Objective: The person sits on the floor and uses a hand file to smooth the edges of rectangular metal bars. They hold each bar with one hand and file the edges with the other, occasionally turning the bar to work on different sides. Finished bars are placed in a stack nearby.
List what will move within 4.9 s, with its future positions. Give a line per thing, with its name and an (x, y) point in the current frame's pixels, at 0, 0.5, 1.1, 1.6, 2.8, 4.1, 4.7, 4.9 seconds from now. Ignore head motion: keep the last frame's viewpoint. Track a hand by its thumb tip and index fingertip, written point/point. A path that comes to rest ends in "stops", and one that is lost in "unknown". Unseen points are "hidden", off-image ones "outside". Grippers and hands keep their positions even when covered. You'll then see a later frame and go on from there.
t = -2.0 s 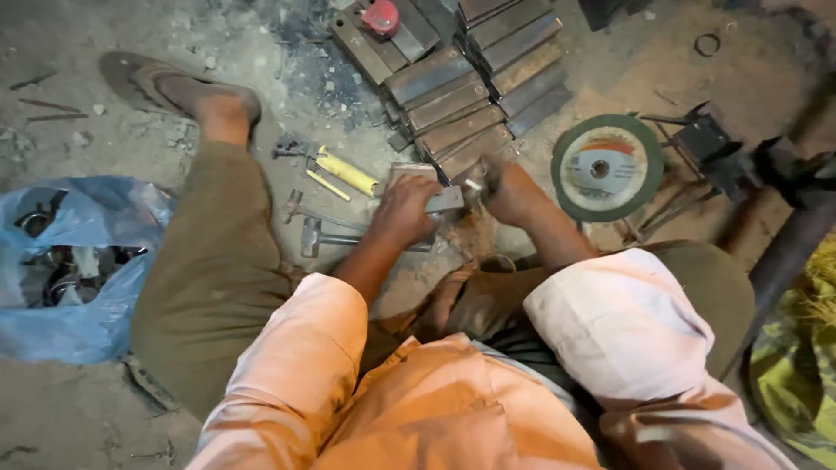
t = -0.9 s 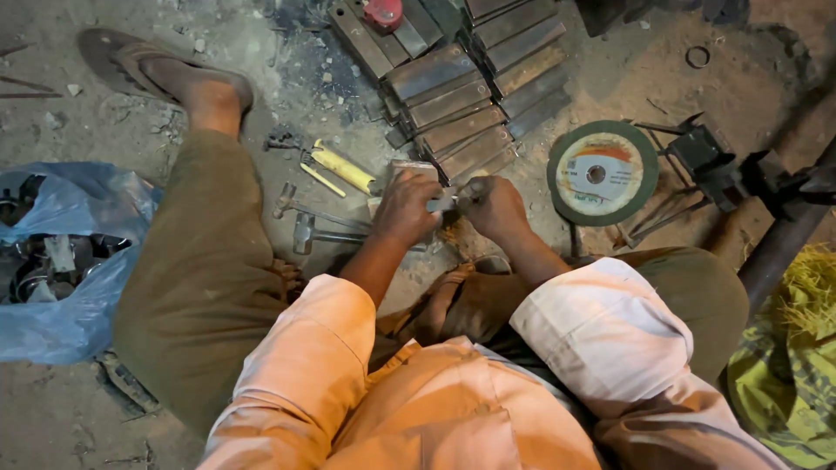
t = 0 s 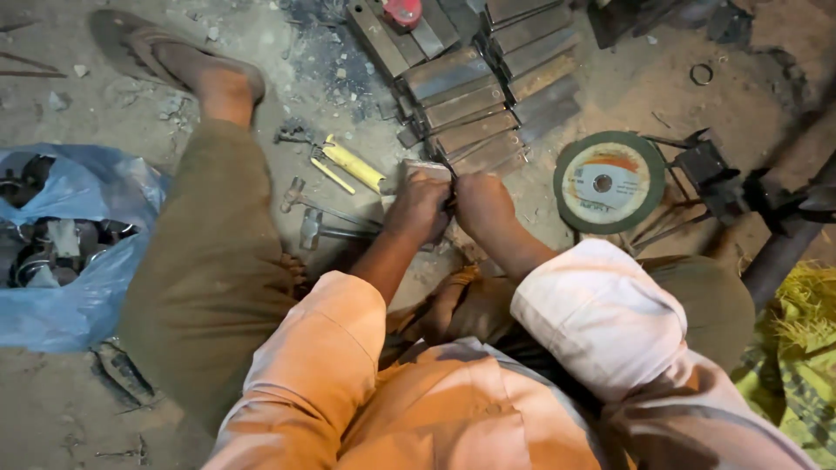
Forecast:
thin white marking stick: hidden hidden hidden hidden (518, 204) (589, 208) stops
left hand: (442, 209)/(449, 195) (444, 211)/(455, 192) (436, 207)/(452, 198) (443, 209)/(451, 196) (460, 208)/(450, 193) (436, 102)/(438, 82) stops
right hand: (465, 201)/(467, 201) (465, 203)/(473, 187) (472, 191)/(483, 183) (470, 196)/(480, 195) (507, 202)/(514, 196) (604, 227)/(599, 204) stops

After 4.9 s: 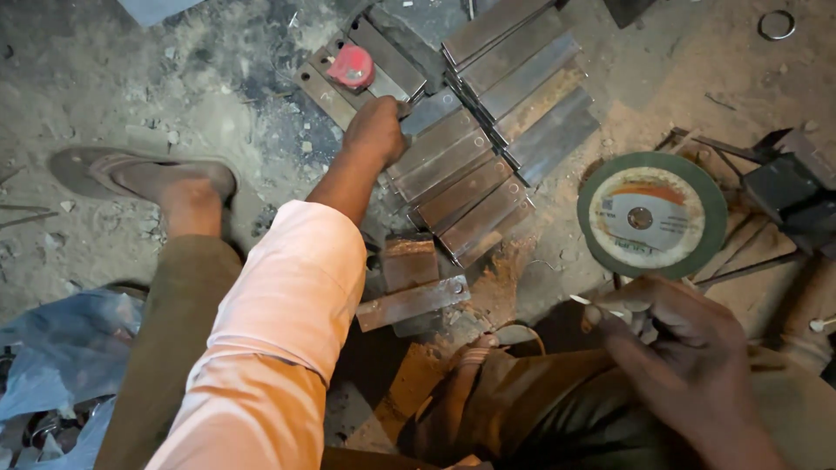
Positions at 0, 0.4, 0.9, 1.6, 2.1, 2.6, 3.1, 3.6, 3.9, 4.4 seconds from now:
thin white marking stick: (592, 304) (596, 301) (607, 302) (619, 297) (620, 291) (625, 286) (642, 265) hidden hidden hidden
left hand: (405, 137)/(400, 110) (444, 168)/(437, 151) (461, 195)/(461, 187) (489, 236)/(478, 200) (475, 213)/(478, 206) (480, 198)/(481, 200) (459, 207)/(434, 179) (363, 346)/(339, 300) (369, 327)/(348, 281) (407, 320)/(401, 291)
right hand: (614, 332)/(608, 304) (607, 324)/(608, 302) (625, 328)/(625, 302) (635, 319)/(633, 298) (633, 307)/(630, 295) (633, 302)/(634, 298) (656, 271)/(654, 264) (505, 290)/(500, 270) (472, 294)/(460, 254) (481, 291)/(477, 251)

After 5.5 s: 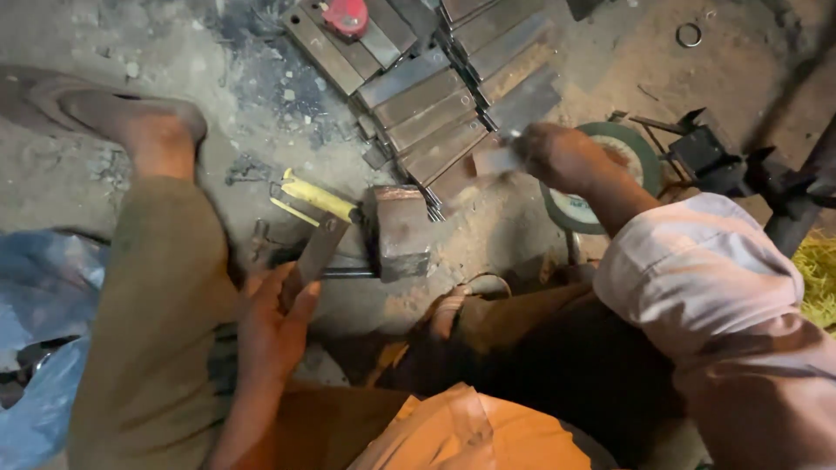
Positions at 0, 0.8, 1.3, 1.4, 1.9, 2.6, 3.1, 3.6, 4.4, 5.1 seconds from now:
flat metal template bar with hole: (317, 253) (328, 257) (332, 256) (332, 256) (333, 262) (337, 262) (344, 256) (344, 259) (331, 247) (405, 248)
rectangular metal bar: (499, 159) (463, 165) (458, 181) (458, 180) (458, 186) hidden hidden (469, 170) stops
rectangular metal bar: outside outside outside outside outside outside outside outside (400, 191) (434, 275)
thin white marking stick: (515, 133) (473, 134) (506, 112) (504, 111) (490, 117) (478, 128) (484, 121) outside (489, 68) (480, 191)
left hand: (315, 288)/(299, 268) (326, 288)/(309, 266) (330, 289)/(311, 267) (329, 290)/(312, 267) (332, 292)/(316, 271) (338, 294)/(319, 273) (340, 292)/(321, 271) (333, 301)/(317, 280) (325, 284)/(311, 266) (394, 275)/(385, 240)
right hand: (525, 167)/(518, 154) (482, 157)/(467, 136) (481, 154)/(500, 126) (473, 158)/(497, 115) (457, 164)/(489, 124) (415, 185)/(478, 125) (423, 170)/(478, 122) outside (439, 211)/(431, 187) (469, 243)/(471, 203)

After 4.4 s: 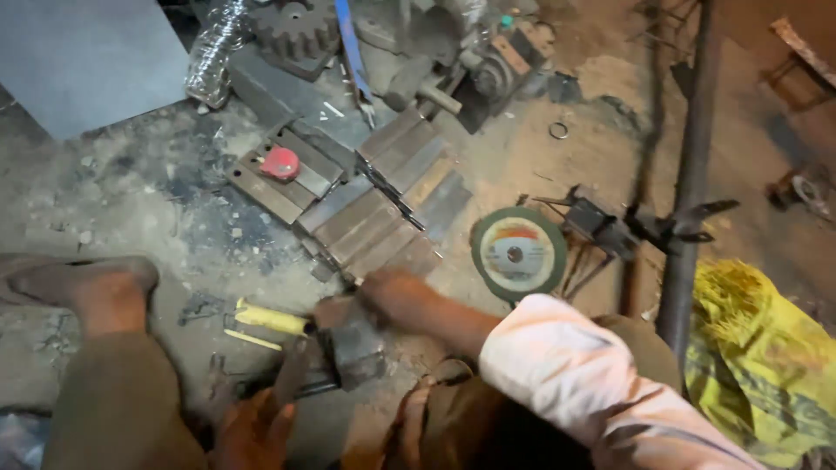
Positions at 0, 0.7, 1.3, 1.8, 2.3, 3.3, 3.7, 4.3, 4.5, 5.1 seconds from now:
flat metal template bar with hole: (290, 375) (350, 362) (359, 355) (359, 353) (355, 345) (350, 344) (353, 342) (359, 347) stops
rectangular metal bar: (337, 311) (376, 375) (366, 366) (366, 363) (359, 354) hidden hidden hidden hidden hidden
thin white marking stick: (392, 194) (405, 294) hidden hidden hidden hidden hidden hidden hidden hidden
left hand: (288, 414)/(272, 400) (345, 388)/(330, 359) (323, 389)/(318, 349) (319, 388)/(304, 345) (305, 385)/(284, 351) (299, 383)/(283, 353) (303, 380)/(290, 352) (325, 370)/(332, 329) stops
right hand: (379, 316)/(368, 298) (408, 340)/(401, 305) (404, 345)/(395, 324) (407, 346)/(404, 321) (406, 347)/(402, 334) (408, 345)/(402, 328) (403, 347)/(396, 327) (404, 340)/(393, 317) stops

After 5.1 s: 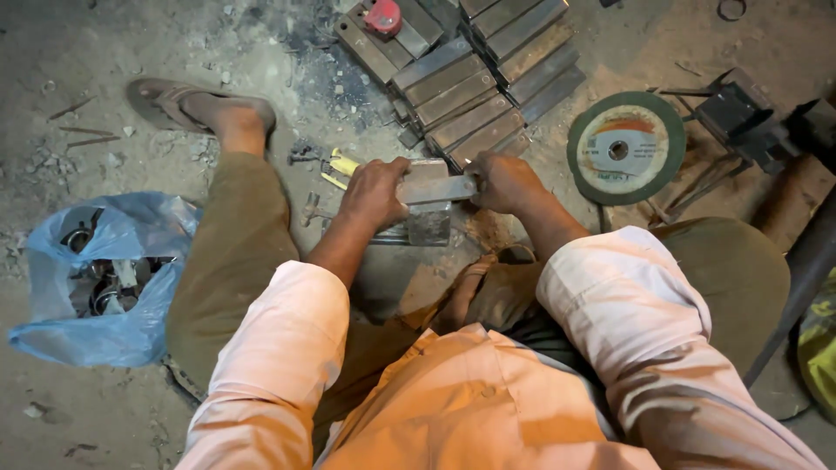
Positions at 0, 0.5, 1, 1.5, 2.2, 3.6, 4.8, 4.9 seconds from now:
flat metal template bar with hole: (434, 191) (431, 190) (431, 188) (429, 186) (453, 185) (447, 189) hidden hidden
thin white marking stick: hidden (482, 155) hidden hidden (489, 163) (470, 184) hidden hidden
left hand: (401, 199)/(407, 168) (400, 210)/(397, 163) (397, 228)/(389, 201) (395, 223)/(390, 205) (453, 203)/(458, 159) (448, 201)/(448, 177) (433, 172)/(445, 135) (429, 175)/(445, 135)
right hand: (473, 196)/(472, 170) (479, 204)/(477, 174) (479, 208)/(479, 196) (476, 206)/(476, 191) (497, 179)/(492, 158) (472, 188)/(476, 182) (458, 181)/(462, 171) (456, 178)/(462, 173)

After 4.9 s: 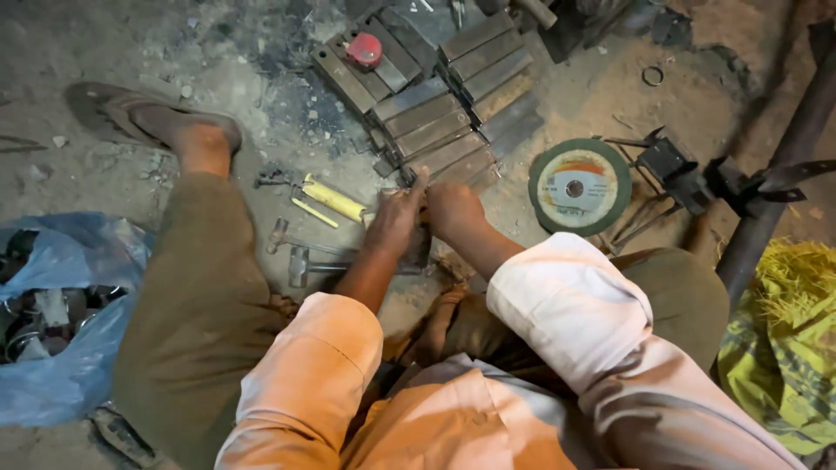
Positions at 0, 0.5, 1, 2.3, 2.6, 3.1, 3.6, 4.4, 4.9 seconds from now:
flat metal template bar with hole: hidden (434, 220) (431, 220) (427, 218) (428, 217) (430, 218) (433, 220) (316, 263) (327, 260)
rectangular metal bar: hidden hidden hidden hidden hidden hidden hidden (396, 232) (379, 229)
thin white marking stick: hidden hidden hidden hidden (461, 212) (462, 204) (463, 195) hidden hidden
left hand: (405, 206)/(425, 169) (415, 225)/(425, 171) (428, 232)/(425, 171) (426, 228)/(422, 169) (427, 231)/(423, 169) (428, 233)/(425, 172) (427, 235)/(430, 175) (333, 281)/(290, 233) (336, 284)/(299, 240)
right hand: (433, 211)/(438, 206) (443, 209)/(449, 210) (447, 216)/(458, 217) (442, 216)/(450, 214) (448, 214)/(451, 217) (450, 214)/(448, 215) (465, 196)/(466, 189) (421, 242)/(424, 208) (406, 236)/(397, 221)

